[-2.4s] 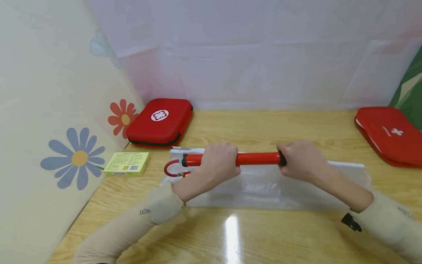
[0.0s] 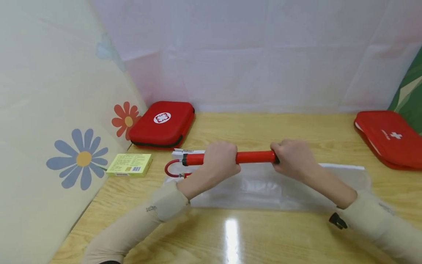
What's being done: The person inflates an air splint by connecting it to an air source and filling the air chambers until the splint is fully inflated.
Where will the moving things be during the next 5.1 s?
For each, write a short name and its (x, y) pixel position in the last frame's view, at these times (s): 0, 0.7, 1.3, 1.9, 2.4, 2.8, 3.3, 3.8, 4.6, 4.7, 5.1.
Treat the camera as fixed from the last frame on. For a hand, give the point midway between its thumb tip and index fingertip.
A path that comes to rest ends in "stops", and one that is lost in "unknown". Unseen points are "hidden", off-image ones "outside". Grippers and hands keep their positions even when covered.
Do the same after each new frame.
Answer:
red hand air pump: (239, 157) (229, 158) (242, 159) (221, 160) (237, 156) (242, 156) (230, 161) (234, 160) (229, 161) (226, 160) (238, 164)
left hand: (220, 161) (209, 162) (226, 162) (201, 163) (217, 161) (225, 159) (209, 164) (215, 163) (207, 164) (206, 165) (219, 167)
right hand: (262, 157) (280, 159) (264, 160) (288, 158) (272, 156) (266, 157) (280, 162) (280, 161) (279, 163) (285, 164) (271, 164)

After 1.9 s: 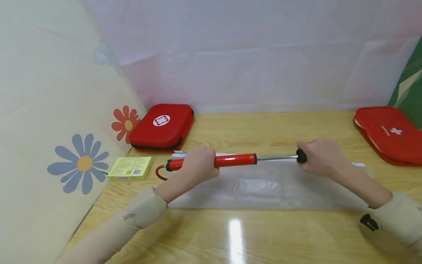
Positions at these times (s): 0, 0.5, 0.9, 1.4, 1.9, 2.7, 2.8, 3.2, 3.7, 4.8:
red hand air pump: (220, 161) (236, 157) (241, 156) (229, 161) (233, 160) (228, 162) (226, 161) (238, 164) (240, 166) (236, 160)
left hand: (201, 164) (216, 162) (224, 160) (208, 165) (215, 164) (206, 165) (206, 166) (218, 168) (221, 170) (219, 165)
right hand: (287, 157) (270, 155) (264, 157) (279, 161) (279, 161) (278, 163) (284, 164) (270, 164) (263, 168) (262, 160)

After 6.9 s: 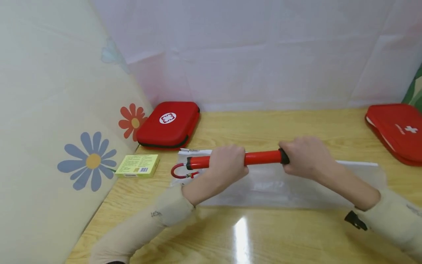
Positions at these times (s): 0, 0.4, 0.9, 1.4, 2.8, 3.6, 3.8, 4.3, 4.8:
red hand air pump: (246, 158) (231, 153) (246, 160) (235, 157) (238, 163) (240, 160) (235, 163) (251, 162) (235, 159)
left hand: (226, 162) (210, 158) (227, 162) (213, 162) (218, 168) (217, 165) (215, 167) (232, 166) (214, 164)
right hand: (273, 158) (300, 152) (278, 160) (295, 156) (290, 166) (284, 160) (291, 161) (276, 163) (295, 159)

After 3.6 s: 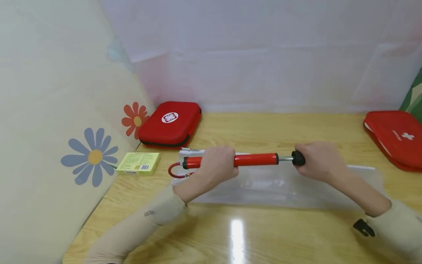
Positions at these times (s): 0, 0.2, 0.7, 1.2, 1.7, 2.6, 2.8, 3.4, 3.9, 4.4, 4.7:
red hand air pump: (240, 160) (236, 162) (251, 162) (236, 159) (247, 161) (242, 160) (245, 159) (234, 158) (249, 160) (232, 149) (240, 156)
left hand: (218, 165) (215, 166) (232, 166) (214, 164) (228, 165) (221, 164) (225, 163) (214, 163) (230, 165) (209, 155) (219, 163)
right hand: (284, 161) (290, 162) (276, 163) (295, 160) (278, 164) (287, 161) (276, 161) (295, 159) (275, 164) (304, 151) (289, 155)

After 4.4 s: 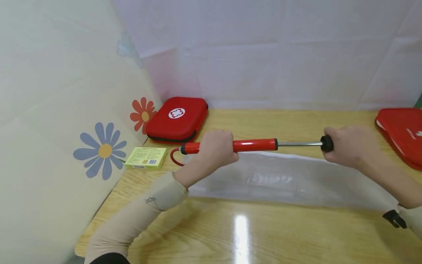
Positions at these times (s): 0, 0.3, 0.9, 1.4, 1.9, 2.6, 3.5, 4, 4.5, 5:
red hand air pump: (239, 145) (247, 152) (257, 152) (241, 147) (249, 152) (239, 149) (235, 151) (251, 159) (237, 148) (242, 153)
left hand: (216, 151) (226, 159) (235, 155) (220, 153) (229, 156) (217, 153) (213, 155) (231, 162) (216, 152) (222, 156)
right hand: (312, 148) (297, 152) (286, 156) (317, 147) (290, 153) (311, 151) (312, 151) (290, 162) (305, 150) (289, 155)

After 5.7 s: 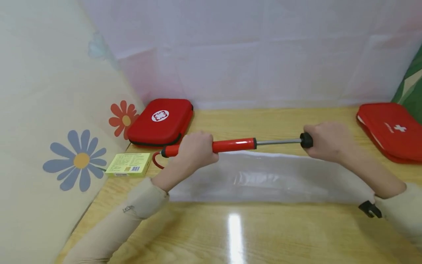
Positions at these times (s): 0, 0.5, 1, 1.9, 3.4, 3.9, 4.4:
red hand air pump: (219, 146) (236, 152) (221, 149) (221, 146) (237, 155) (223, 149) (235, 149)
left hand: (199, 152) (215, 157) (201, 156) (200, 151) (216, 160) (202, 154) (214, 155)
right hand: (291, 144) (274, 152) (292, 147) (295, 141) (273, 155) (288, 146) (274, 150)

